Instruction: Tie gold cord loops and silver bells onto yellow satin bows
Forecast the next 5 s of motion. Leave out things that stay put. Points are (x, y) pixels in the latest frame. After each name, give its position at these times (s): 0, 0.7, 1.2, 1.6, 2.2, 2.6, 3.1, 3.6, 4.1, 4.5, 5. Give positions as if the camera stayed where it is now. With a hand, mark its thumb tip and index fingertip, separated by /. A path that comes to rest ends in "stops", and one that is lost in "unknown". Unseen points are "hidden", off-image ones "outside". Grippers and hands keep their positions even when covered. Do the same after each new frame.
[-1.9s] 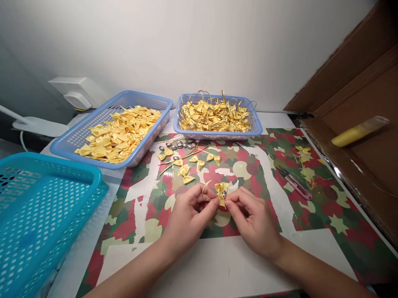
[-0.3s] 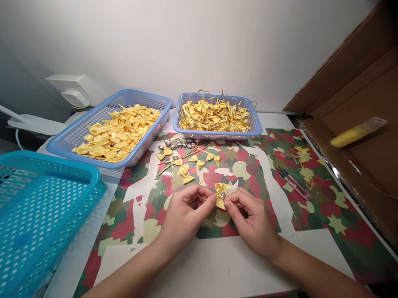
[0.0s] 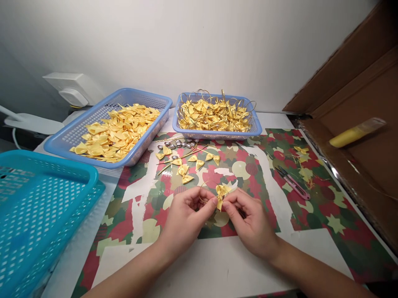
right hand: (227, 201)/(227, 214) (226, 202)/(226, 214) (225, 202)/(225, 214) (226, 203)/(225, 214) (225, 203)/(225, 215) (225, 201)/(225, 213) (225, 203)/(225, 214) (225, 204)/(224, 215) (224, 201)/(223, 213) (223, 199)/(221, 210) (222, 196)/(218, 206)

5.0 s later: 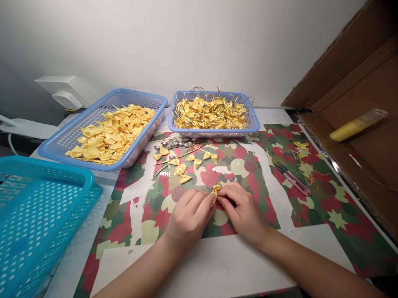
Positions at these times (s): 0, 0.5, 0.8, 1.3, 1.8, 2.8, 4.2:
yellow satin bow with bell and gold loop: (216, 191) (217, 192) (214, 188) (214, 191) (214, 191) (217, 198) (219, 203)
needle with thin yellow thread: hidden hidden hidden hidden hidden (235, 197) (263, 182)
left hand: (211, 200)/(217, 205) (213, 201)/(217, 206) (209, 193)/(209, 198) (217, 193)/(213, 202) (212, 195)/(212, 201) (209, 200)/(208, 208) (222, 203)/(211, 211)
right hand: (220, 195)/(216, 205) (221, 195)/(217, 204) (218, 201)/(214, 202) (219, 201)/(215, 205) (227, 193)/(224, 193) (241, 182)/(241, 189) (301, 168)/(300, 179)

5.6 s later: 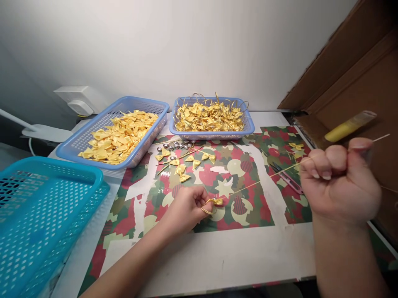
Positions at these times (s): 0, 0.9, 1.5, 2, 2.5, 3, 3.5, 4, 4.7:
yellow satin bow with bell and gold loop: (215, 203) (211, 200) (208, 192) (200, 188) (202, 199) (207, 190) (201, 183) (202, 176) (200, 181)
needle with thin yellow thread: (292, 167) (219, 156) hidden hidden hidden hidden hidden hidden hidden
left hand: (213, 204)/(206, 209) (188, 144)/(194, 156) (201, 166)/(207, 187) (196, 172)/(209, 185) (205, 179)/(217, 195) (207, 179)/(218, 182) (210, 181)/(218, 181) (209, 180)/(214, 164) (204, 185)/(215, 174)
right hand: (342, 143)/(359, 151) (230, 147)/(226, 156) (206, 159)/(205, 165) (203, 169)/(193, 164) (208, 178)/(203, 183) (212, 180)/(208, 187) (212, 176)/(207, 184) (215, 170)/(206, 174) (208, 179)/(203, 187)

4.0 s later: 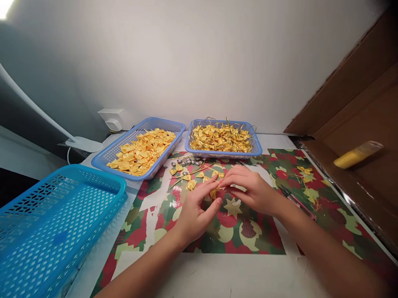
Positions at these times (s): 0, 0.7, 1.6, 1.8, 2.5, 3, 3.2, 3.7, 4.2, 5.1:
yellow satin bow with bell and gold loop: (214, 193) (212, 198) (230, 193) (234, 204) (238, 206) (241, 211) (239, 212) (246, 204) stops
needle with thin yellow thread: hidden hidden (240, 178) (237, 186) (245, 173) (244, 172) (244, 171) (250, 169) (256, 172) (254, 177)
left hand: (221, 198)/(225, 182) (215, 202)/(226, 192) (224, 208)/(227, 205) (231, 217)/(234, 211) (235, 224)/(242, 219) (240, 232)/(241, 228) (239, 229)/(239, 223) (238, 211)/(250, 208) (261, 176)/(257, 178) (263, 173)/(263, 178)
right hand: (227, 188)/(219, 191) (221, 197)/(215, 204) (245, 172)/(245, 176) (246, 172)/(246, 177) (251, 161)/(250, 165) (249, 164)/(247, 165) (247, 158)/(248, 161) (249, 151)/(254, 154) (257, 157)/(261, 158) (248, 187)/(246, 189)

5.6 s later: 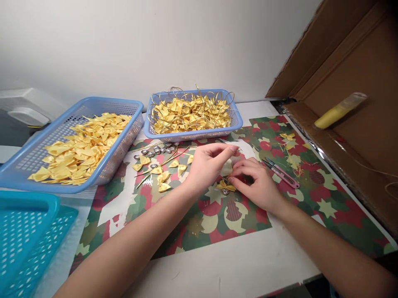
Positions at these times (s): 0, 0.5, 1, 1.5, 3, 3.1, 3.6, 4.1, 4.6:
pink thread snips: (281, 173) (281, 173) (281, 173) (281, 173) (281, 173) (281, 173) (281, 173) (275, 168) (248, 182)
needle with thin yellow thread: (232, 162) (227, 159) (221, 154) (219, 155) (216, 155) (215, 155) (218, 156) stops
left hand: (238, 146)/(240, 153) (228, 136)/(230, 142) (219, 125)/(222, 132) (222, 127)/(225, 134) (209, 118)/(214, 123) (207, 117)/(211, 122) (216, 120)/(215, 127) (215, 117)/(216, 125) (213, 115)/(214, 124)
right hand: (230, 176)/(231, 180) (231, 181)/(231, 187) (232, 183)/(232, 190) (235, 181)/(233, 188) (235, 186)/(234, 191) (235, 186)/(235, 191) (239, 181)/(235, 183) (269, 169)/(278, 172) (249, 183)/(250, 188)

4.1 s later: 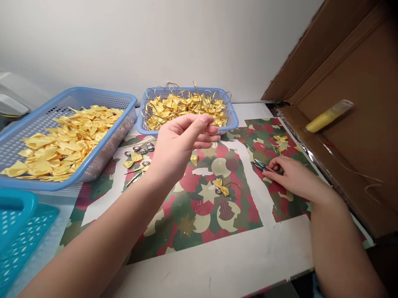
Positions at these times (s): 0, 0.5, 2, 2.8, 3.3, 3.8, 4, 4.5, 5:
yellow satin bow with bell and gold loop: (221, 187) (221, 187) (221, 187) (221, 187) (221, 187) (223, 195) (221, 199) (226, 202) (222, 194)
pink thread snips: (267, 169) (241, 182) (239, 183) (239, 182) (250, 164) (257, 167) stops
needle with thin yellow thread: (216, 151) (215, 152) hidden hidden hidden (166, 206) stops
left hand: (211, 115)/(212, 123) (209, 113)/(210, 122) (209, 115)/(210, 124) (213, 117)/(214, 125) (193, 200)/(181, 205) (223, 180)/(206, 198) (223, 185)/(221, 198) (225, 199)/(218, 195) (221, 201)/(214, 199)
right hand: (262, 170)/(271, 173) (243, 183)/(243, 188) (238, 181)/(239, 187) (238, 180)/(239, 187) (246, 167)/(246, 163) (236, 185)/(229, 193) (242, 190)/(230, 200) (245, 198)/(237, 207) (231, 202)/(230, 205)

